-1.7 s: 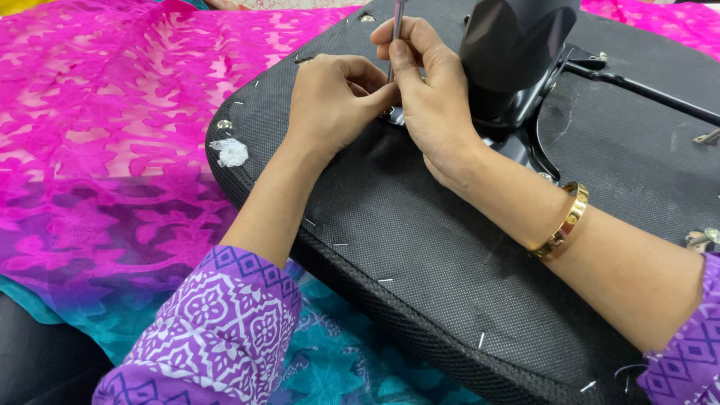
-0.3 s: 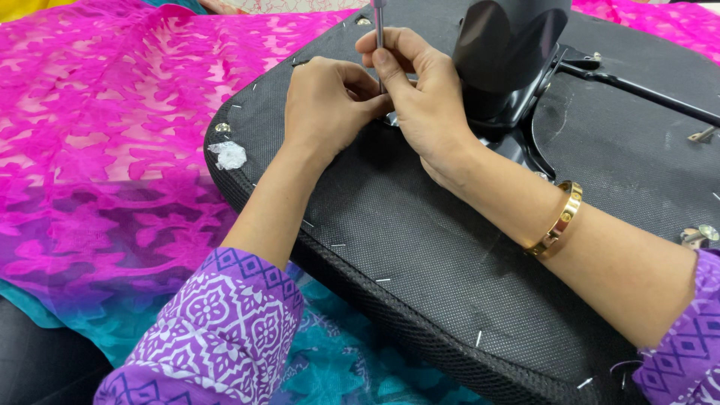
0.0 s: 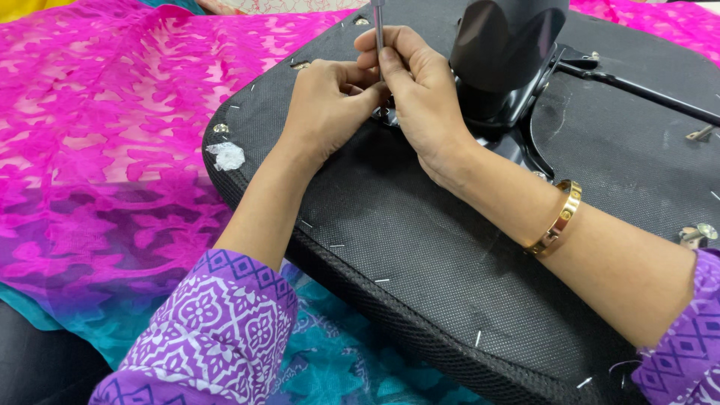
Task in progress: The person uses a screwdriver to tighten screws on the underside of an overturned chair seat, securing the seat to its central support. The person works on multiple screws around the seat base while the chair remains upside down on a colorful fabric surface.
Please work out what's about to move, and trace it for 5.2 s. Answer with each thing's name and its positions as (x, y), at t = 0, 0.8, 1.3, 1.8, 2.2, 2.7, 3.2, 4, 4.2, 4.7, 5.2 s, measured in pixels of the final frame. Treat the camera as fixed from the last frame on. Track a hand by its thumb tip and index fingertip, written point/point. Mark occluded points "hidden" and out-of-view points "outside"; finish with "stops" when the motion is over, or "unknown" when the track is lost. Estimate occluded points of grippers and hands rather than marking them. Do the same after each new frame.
black-handled screwdriver: (378, 9) (389, 5) (403, 4) (360, 3) (353, 25) (353, 22) (358, 26) (358, 27) (353, 28) (379, 181) (388, 261)
silver screw: (384, 114) hidden hidden (373, 106) (385, 112) (378, 114) hidden hidden hidden (371, 149) (371, 149)
left hand: (389, 85)/(388, 80) (394, 97)/(384, 86) (393, 103)/(379, 95) (396, 117)/(379, 95) (391, 113)/(377, 94) (378, 95)/(381, 81) (394, 93)/(368, 98) (393, 88)/(364, 100) (395, 88)/(369, 92) (223, 100)/(214, 96) (204, 105)/(192, 123)
right hand: (383, 47)/(358, 46) (381, 47)/(360, 40) (384, 48)/(368, 42) (389, 40)/(361, 50) (391, 54)/(369, 72) (392, 50)/(370, 68) (393, 52)/(371, 71) (393, 52)/(372, 73) (390, 53)/(368, 74) (434, 156)/(427, 171) (459, 221)/(447, 184)

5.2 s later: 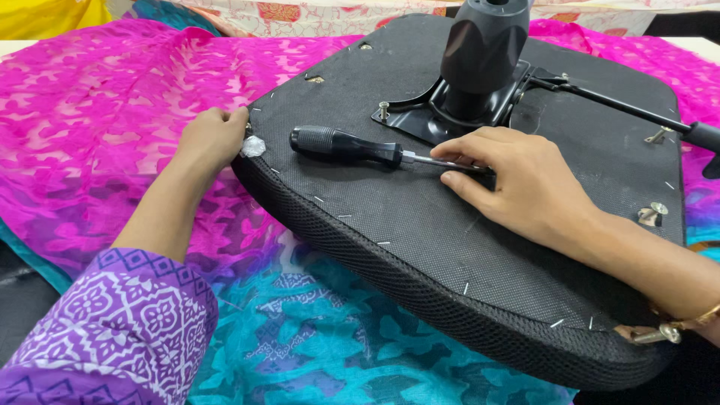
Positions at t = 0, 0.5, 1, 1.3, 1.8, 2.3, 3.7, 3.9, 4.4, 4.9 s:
black-handled screwdriver: (396, 155) (402, 158) (402, 158) (402, 158) (402, 158) (377, 194) (315, 38) (266, 47) (230, 38) (225, 49)
black chair seat with central support: (475, 169) (473, 167) (473, 166) (489, 175) (483, 180) (487, 175) stops
silver screw: (248, 127) (248, 127) (248, 127) (248, 127) (248, 127) (248, 127) (254, 170) (255, 168) stops
left hand: (245, 108)/(231, 124) (238, 109)/(236, 133) (277, 90)/(241, 97) (279, 103)/(243, 118) (267, 122)/(252, 139) (239, 146)/(236, 147) (265, 166)/(261, 151) (256, 167)/(257, 147) (260, 170)/(247, 141) (255, 157)/(254, 144)
right hand: (447, 181)/(438, 154) (610, 148)/(604, 142) (607, 174)/(657, 155) (617, 184)/(652, 171) (582, 130)/(594, 120) (405, 198)/(391, 170) (340, 78)/(340, 55) (285, 81)/(297, 41) (247, 77)/(242, 69) (237, 104)/(228, 87)

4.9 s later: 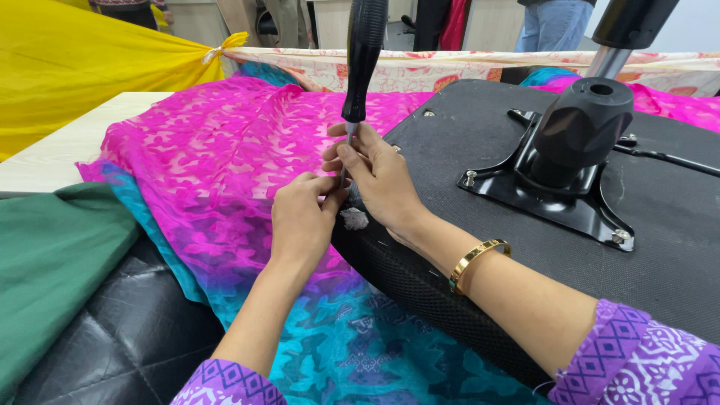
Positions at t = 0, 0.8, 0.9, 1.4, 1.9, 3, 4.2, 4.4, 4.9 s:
black-handled screwdriver: (354, 110) (330, 114) (332, 113) (336, 108) (329, 113) (330, 113) (331, 115) stops
left hand: (343, 190)/(341, 179) (322, 190)/(330, 177) (308, 181)/(314, 170) (330, 103)/(333, 68) (352, 111)/(316, 91) (347, 95)/(316, 82) (330, 101)/(328, 87) (332, 105)/(313, 94) (316, 93)/(328, 90)
right hand: (339, 147)/(330, 132) (329, 148)/(315, 146) (330, 148)/(316, 146) (331, 146)/(316, 143) (331, 147)/(315, 135) (328, 150)/(312, 133) (324, 152)/(311, 149) (323, 154)/(310, 149) (317, 165)/(315, 151)

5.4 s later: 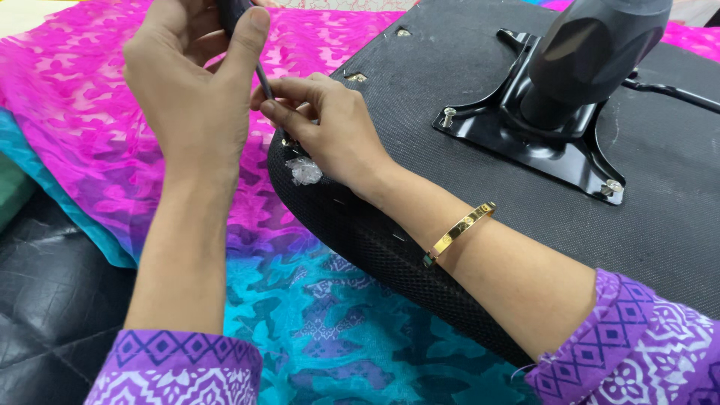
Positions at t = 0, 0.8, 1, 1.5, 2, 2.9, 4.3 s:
black-handled screwdriver: (244, 30) (260, 18) (262, 27) (255, 33) (234, 32) (259, 22) (258, 31)
left hand: (258, 17)/outside (264, 25)/outside (279, 32)/(247, 9) outside outside (281, 17)/outside (282, 34)/(226, 12)
right hand: (263, 109)/(262, 93) (272, 102)/(268, 99) (275, 104)/(274, 91) (273, 109)/(267, 108) (271, 108)/(265, 90) (274, 114)/(266, 102) (292, 118)/(268, 91)

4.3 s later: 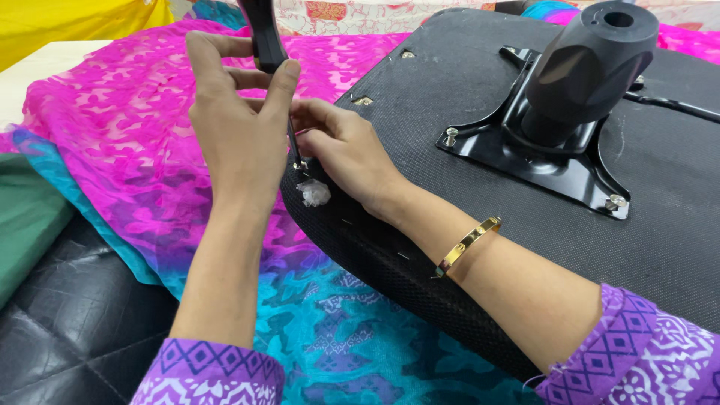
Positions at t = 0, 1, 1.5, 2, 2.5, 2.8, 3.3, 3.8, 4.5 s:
black-handled screwdriver: (271, 61) (262, 65) (254, 63) (276, 62) (265, 53) (265, 61) (271, 70) (279, 66) (255, 67)
left hand: (293, 63)/(243, 46) (273, 53)/(254, 43) (287, 49)/(225, 47) (260, 22)/(288, 23) (275, 38)/(268, 28) (290, 37)/(257, 47) (295, 29)/(250, 52) (294, 56)/(280, 42) (287, 51)/(225, 57)
right hand: (303, 138)/(281, 114) (291, 135)/(285, 138) (287, 135)/(288, 105) (291, 127)/(287, 133) (291, 131)/(289, 132) (294, 134)/(282, 116) (290, 157)/(288, 136) (292, 141)/(290, 133) (290, 147)/(278, 125)

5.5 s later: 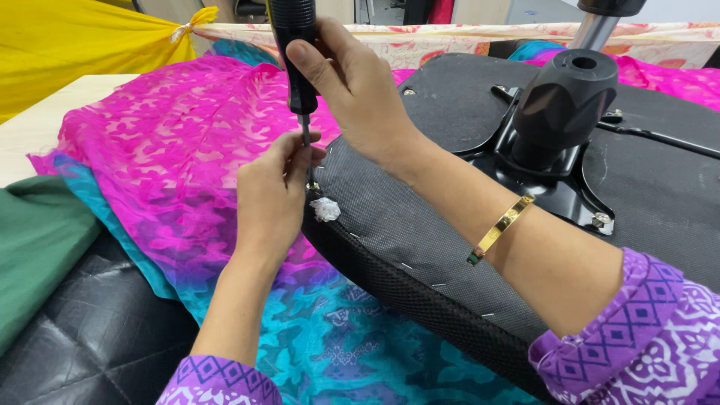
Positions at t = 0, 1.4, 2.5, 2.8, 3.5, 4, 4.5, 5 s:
black-handled screwdriver: (303, 101) (295, 94) (295, 100) (289, 103) (291, 105) (280, 95) (285, 104) (297, 97)
left hand: (309, 148)/(315, 135) (318, 173)/(313, 155) (319, 174)/(305, 172) (320, 179)/(303, 177) (266, 57)/(289, 48) (297, 86)/(271, 68) (315, 79)/(269, 76) (307, 95)/(292, 68)
right hand: (295, 50)/(295, 52) (291, 95)/(268, 84) (296, 142)/(285, 136) (296, 145)/(281, 141) (298, 146)/(282, 145) (296, 143)/(283, 148) (309, 149)/(293, 139) (307, 138)/(293, 147)

